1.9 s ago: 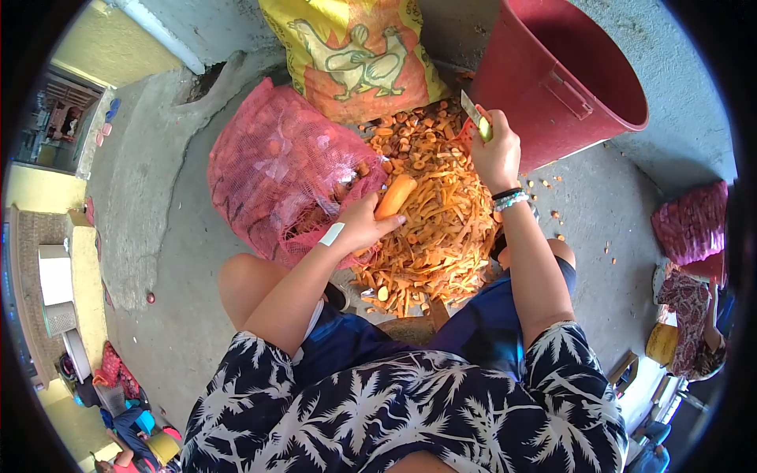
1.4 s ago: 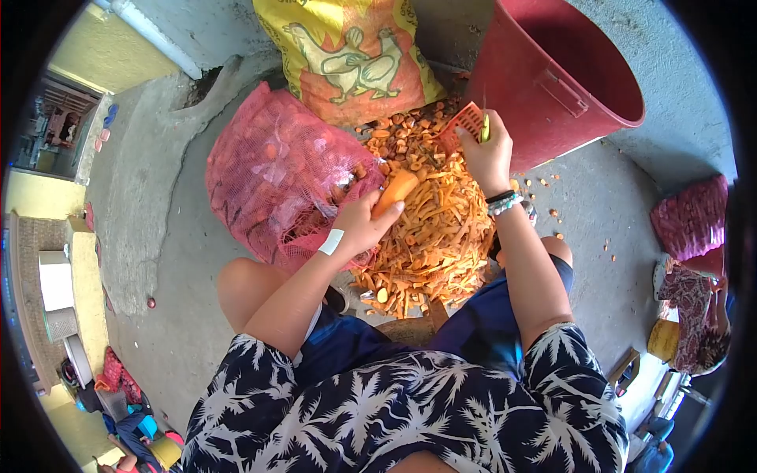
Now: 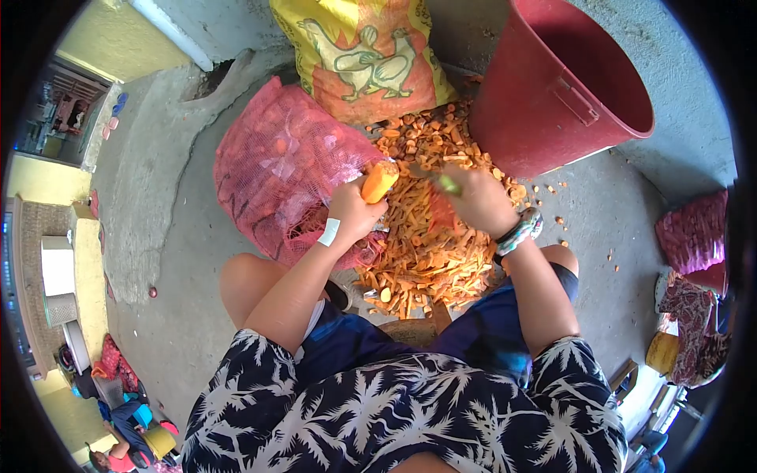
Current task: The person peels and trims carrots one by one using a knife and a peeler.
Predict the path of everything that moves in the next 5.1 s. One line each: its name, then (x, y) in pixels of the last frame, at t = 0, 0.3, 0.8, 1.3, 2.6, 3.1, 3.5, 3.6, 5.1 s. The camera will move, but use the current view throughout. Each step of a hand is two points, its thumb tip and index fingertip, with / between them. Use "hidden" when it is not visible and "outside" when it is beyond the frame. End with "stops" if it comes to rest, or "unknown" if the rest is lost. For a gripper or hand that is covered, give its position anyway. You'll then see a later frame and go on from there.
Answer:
orange carrot: (378, 182) (384, 183) (407, 213) (378, 222) hidden hidden hidden hidden hidden
orange carrot: hidden hidden hidden hidden hidden hidden (344, 191) (348, 189) (373, 135)
green-handled knife: (438, 180) (416, 192) (434, 180) hidden (429, 180) (434, 178) (436, 190) (440, 187) (449, 166)
orange plastic peeler: (441, 212) (424, 226) (433, 209) (481, 261) (440, 208) (444, 212) (449, 226) (453, 224) (397, 206)
left hand: (384, 200)/(378, 187) (389, 203)/(385, 189) (407, 215)/(402, 206) (393, 222)/(390, 221) (324, 220)/(318, 210) (334, 214)/(321, 195) (351, 199)/(342, 175) (358, 197)/(347, 172) (352, 148)/(375, 133)
right hand: (450, 190)/(451, 185) (428, 203)/(425, 195) (434, 185)/(442, 187) (478, 234)/(482, 234) (435, 190)/(443, 183) (438, 191)/(445, 183) (444, 204)/(448, 193) (448, 202)/(452, 191) (414, 175)/(401, 167)

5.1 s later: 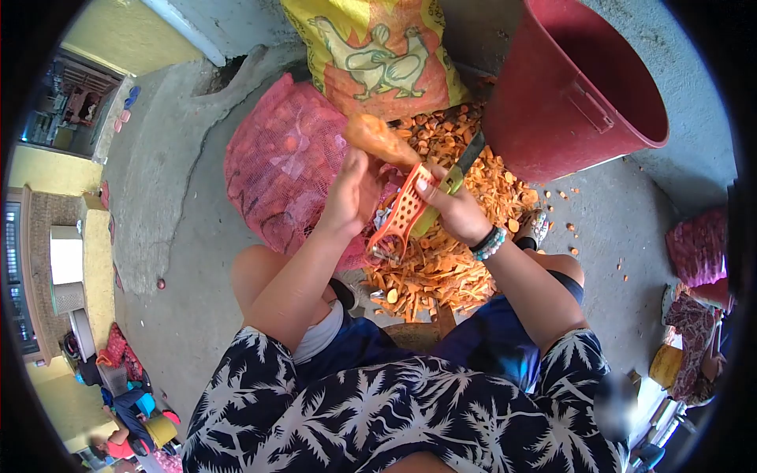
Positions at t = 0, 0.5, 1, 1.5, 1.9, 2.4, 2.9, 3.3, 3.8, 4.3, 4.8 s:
orange carrot: (380, 140) (378, 156) (399, 152) (406, 167) (387, 179) (379, 178) (382, 172) (388, 169) (398, 180) (414, 188) (407, 192)
green-handled knife: (457, 173) (486, 153) (415, 182) (430, 163) (471, 150) (447, 167) (443, 168) (454, 169) (445, 173) (462, 151) (466, 146)
orange plastic peeler: (402, 213) (439, 184) (423, 202) (458, 197) (477, 195) (453, 202) (450, 204) (458, 206) (453, 203) (466, 196) (427, 167)
left hand: (357, 152)/(382, 137) (355, 141)/(388, 144) (413, 191)/(410, 162) (414, 194)/(413, 179) (389, 209)/(393, 187) (381, 173)/(388, 177) (384, 169)/(381, 162) (378, 173)/(386, 169) (410, 199)/(410, 189) (420, 211)/(419, 205) (415, 229)/(413, 211)
right hand: (421, 182)/(408, 172) (453, 157)/(449, 150) (426, 190)/(434, 180) (447, 167)/(448, 160) (476, 163)/(483, 162) (457, 181)/(461, 170) (453, 181)/(459, 174) (461, 183)/(463, 178) (456, 180)/(459, 176) (466, 168)/(465, 159) (438, 159)/(450, 136)

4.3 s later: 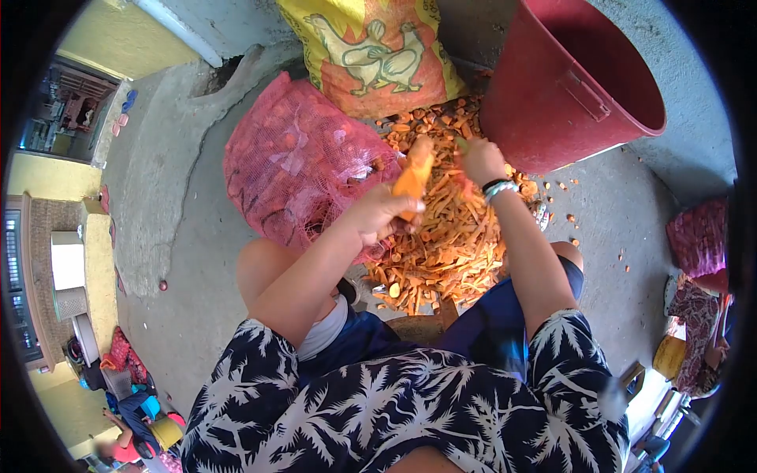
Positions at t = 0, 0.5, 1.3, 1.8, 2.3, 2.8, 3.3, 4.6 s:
orange carrot: (413, 177) (407, 182) (406, 181) (408, 176) (391, 166) (390, 162) (407, 181) (387, 158)
green-handled knife: (460, 142) (464, 135) (503, 118) (476, 119) (512, 117) (501, 122) (476, 124) (472, 139)
orange plastic peeler: (465, 187) (425, 157) (470, 123) (436, 142) (477, 124) (468, 127) (438, 140) (423, 150)
left hand: (419, 200)/(419, 195) (415, 219)/(413, 202) (383, 161)/(408, 181) (419, 186)/(413, 182) (406, 179)/(392, 168) (394, 163)/(396, 162) (417, 203)/(413, 182) (380, 152)/(391, 145)
right hand: (465, 159)/(463, 150) (437, 149)/(448, 126) (477, 118)/(484, 112) (450, 131)/(455, 118) (484, 119)/(490, 118) (475, 122)/(481, 119) (448, 131)/(454, 121) (434, 144)/(439, 131)

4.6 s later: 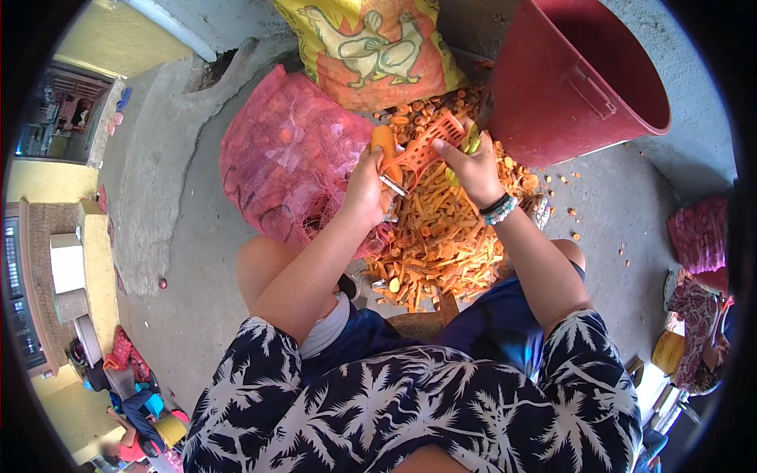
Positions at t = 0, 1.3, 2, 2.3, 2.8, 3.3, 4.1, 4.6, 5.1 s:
orange carrot: (386, 156) (395, 165) (389, 157) (403, 169) (396, 163) (408, 168) (400, 163) (400, 169) (407, 168)
green-handled knife: (475, 137) (506, 112) (479, 130) (520, 108) (506, 111) (481, 129) (526, 108) (533, 106) (504, 112)
orange plastic peeler: (423, 149) (453, 116) (427, 150) (483, 103) (458, 115) (435, 145) (481, 108) (492, 101) (469, 109)
left hand: (378, 150)/(390, 142) (381, 153)/(402, 154) (374, 149)/(396, 149) (385, 155)/(410, 159) (408, 179)/(410, 156) (413, 199)/(418, 174) (381, 148)/(404, 162) (382, 147)/(409, 168) (412, 202)/(416, 180)
right hand: (435, 143)/(440, 129) (466, 112)/(474, 105) (441, 136)/(445, 120) (491, 98)/(497, 96) (468, 112)/(473, 105) (445, 134)/(451, 122) (490, 103)/(496, 99) (499, 95)/(508, 94) (475, 105)/(482, 105)

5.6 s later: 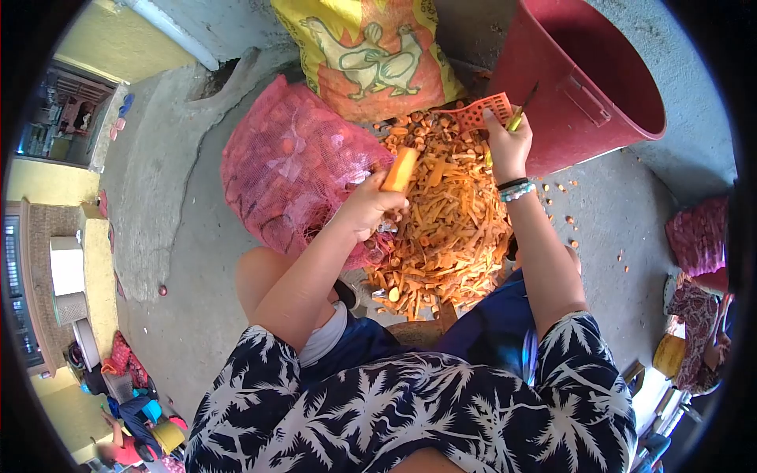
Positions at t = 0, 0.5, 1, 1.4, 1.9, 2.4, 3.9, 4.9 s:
orange carrot: (399, 175) (400, 185) (406, 192) (408, 185) (409, 180) (407, 178) (392, 176) (397, 185)
green-handled knife: (517, 117) (488, 127) (480, 127) (511, 119) (498, 120) (516, 118) (450, 171) (443, 170)
orange plastic peeler: (478, 116) (445, 137) (438, 143) (473, 127) (450, 142) (463, 132) (463, 205) (449, 203)
left hand: (406, 201)/(406, 182) (417, 199)/(419, 186) (408, 217)/(420, 193) (401, 212)/(408, 177) (398, 196)/(404, 170) (397, 195)/(402, 170) (395, 186)/(392, 168) (406, 169)/(407, 161)
right hand: (488, 108)/(493, 108) (453, 132)/(457, 122) (449, 135)/(452, 124) (482, 117)/(487, 117) (467, 129)/(468, 127) (479, 119)/(483, 119) (466, 186)/(468, 180) (454, 182)/(458, 176)

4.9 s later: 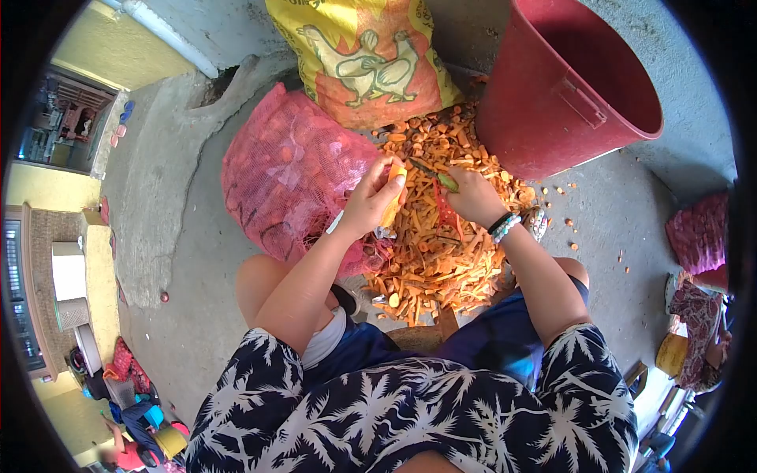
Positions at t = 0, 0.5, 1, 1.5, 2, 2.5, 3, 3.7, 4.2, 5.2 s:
orange carrot: (393, 193) (377, 175) (394, 180) (408, 181) (404, 184) (412, 180) (410, 174) (393, 188) (405, 189) (412, 195)
green-handled knife: (439, 176) (450, 168) (466, 154) (513, 130) (489, 138) (496, 137) (519, 139) (503, 134) (476, 128) (534, 141)
orange plastic peeler: (445, 209) (424, 212) (427, 186) (481, 129) (454, 142) (461, 140) (483, 137) (445, 150) (435, 149) (493, 141)
left hand: (401, 177)/(401, 169) (363, 155)/(360, 144) (400, 188)/(401, 183) (407, 194)/(396, 191) (406, 200)/(398, 204) (411, 198)/(397, 190) (406, 181)/(418, 191) (413, 197)/(405, 194) (414, 204)/(409, 198) (417, 208)/(414, 197)
right hand: (450, 188)/(453, 183) (435, 192)/(434, 193) (445, 160)/(441, 161) (485, 120)/(496, 120) (462, 136)/(471, 135) (473, 135)/(476, 139) (491, 129)/(495, 135) (466, 134)/(465, 134) (445, 137)/(445, 134) (504, 134)/(506, 133)

